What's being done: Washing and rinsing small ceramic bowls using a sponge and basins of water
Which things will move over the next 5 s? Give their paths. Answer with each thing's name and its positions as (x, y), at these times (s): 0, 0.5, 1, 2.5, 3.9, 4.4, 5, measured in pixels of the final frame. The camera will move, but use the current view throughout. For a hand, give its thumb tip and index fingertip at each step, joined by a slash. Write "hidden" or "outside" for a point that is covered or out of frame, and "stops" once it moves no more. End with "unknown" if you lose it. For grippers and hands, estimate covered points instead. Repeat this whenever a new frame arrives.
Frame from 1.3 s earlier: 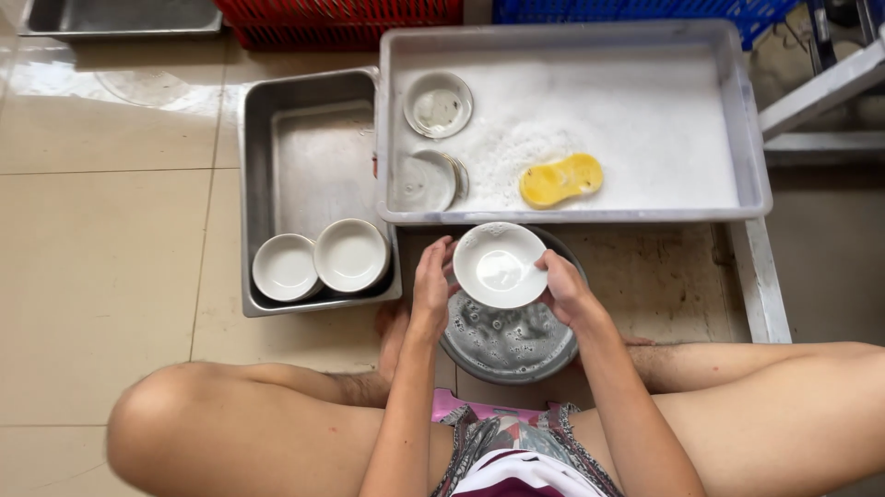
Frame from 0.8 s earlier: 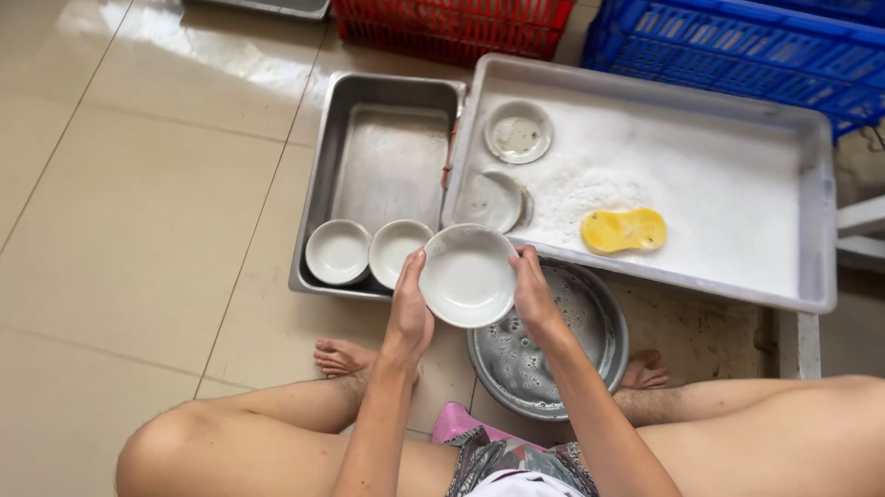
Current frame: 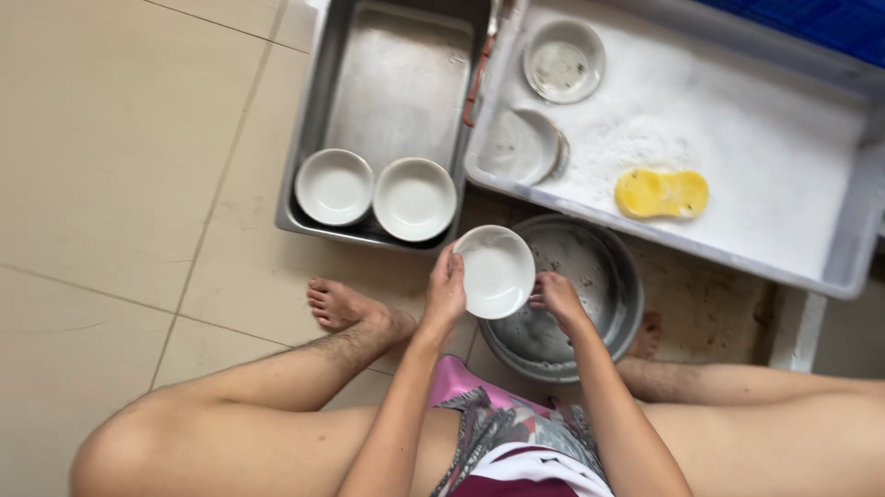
small white ceramic bowl: (494, 272) (512, 285) (544, 303) (534, 294) (543, 278) (567, 267) (527, 262)
left hand: (459, 250)/(461, 239) (489, 263)/(492, 252) (522, 269)/(518, 278) (514, 264)/(512, 264) (515, 259)/(522, 246) (552, 279)/(572, 251) (498, 241)/(490, 250)
right hand: (541, 275)/(530, 279) (551, 281)/(539, 291) (570, 294)/(565, 298) (572, 271)/(562, 272) (592, 254)/(586, 249) (583, 265)/(575, 249) (563, 251)/(558, 267)

